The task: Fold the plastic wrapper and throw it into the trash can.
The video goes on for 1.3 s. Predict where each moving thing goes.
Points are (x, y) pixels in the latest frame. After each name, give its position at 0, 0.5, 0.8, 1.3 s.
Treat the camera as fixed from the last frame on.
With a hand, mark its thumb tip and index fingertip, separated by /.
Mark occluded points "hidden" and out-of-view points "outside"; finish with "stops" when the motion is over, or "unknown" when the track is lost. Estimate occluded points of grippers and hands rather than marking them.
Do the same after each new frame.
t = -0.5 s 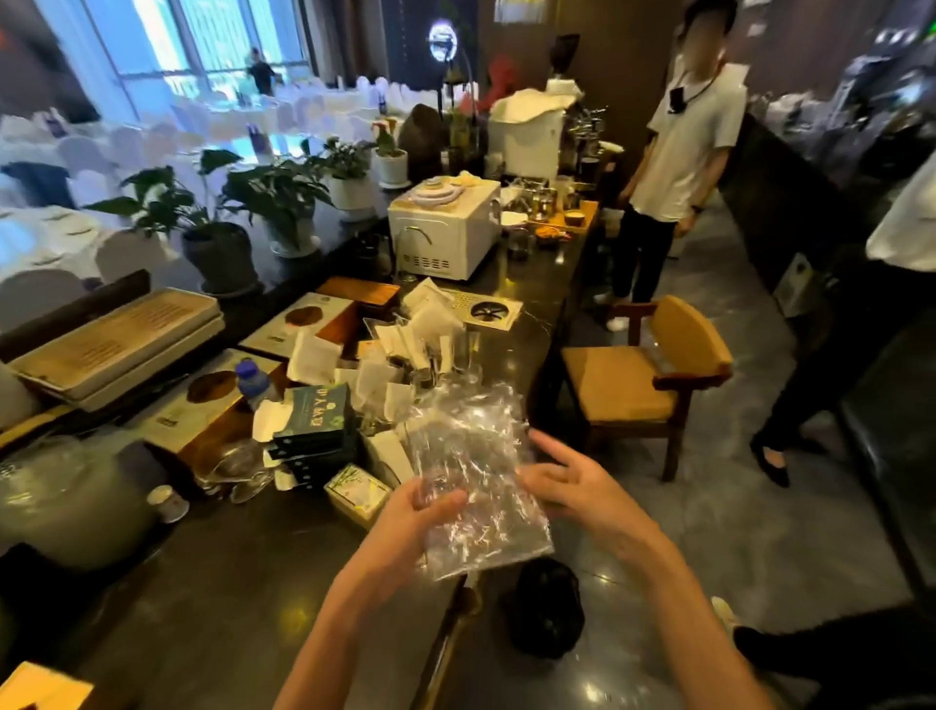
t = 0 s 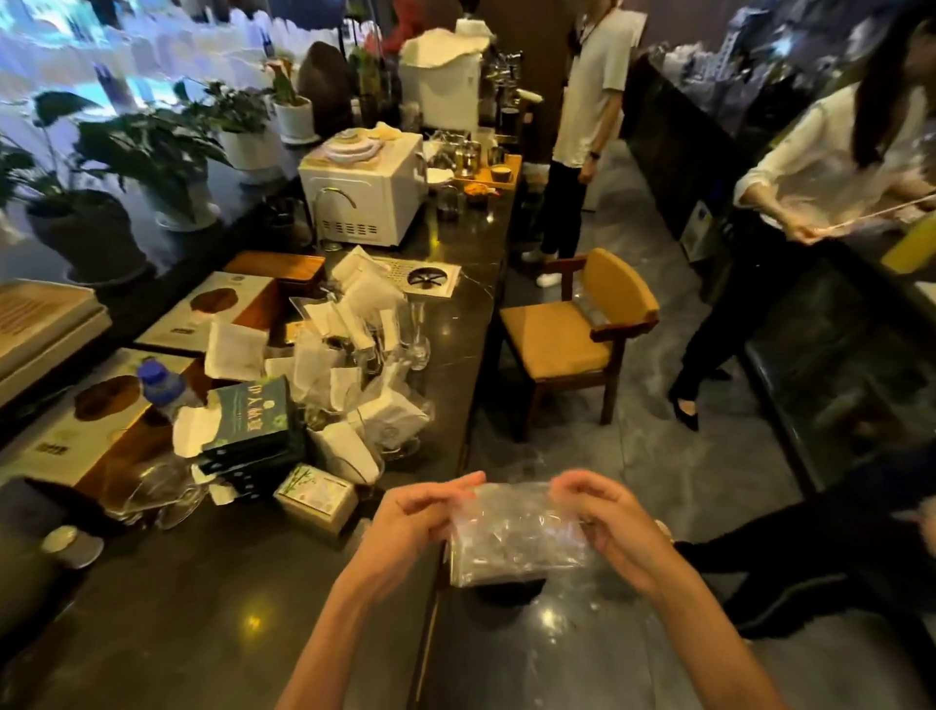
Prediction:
clear plastic wrapper: (516, 533) (547, 533) (555, 554) (539, 549)
left hand: (461, 501)/(476, 493) (514, 538)/(504, 503) (534, 569)/(526, 543) (513, 555)/(489, 549)
right hand: (557, 500)/(545, 487) (574, 517)/(566, 488) (578, 550)/(568, 538) (550, 549)/(545, 545)

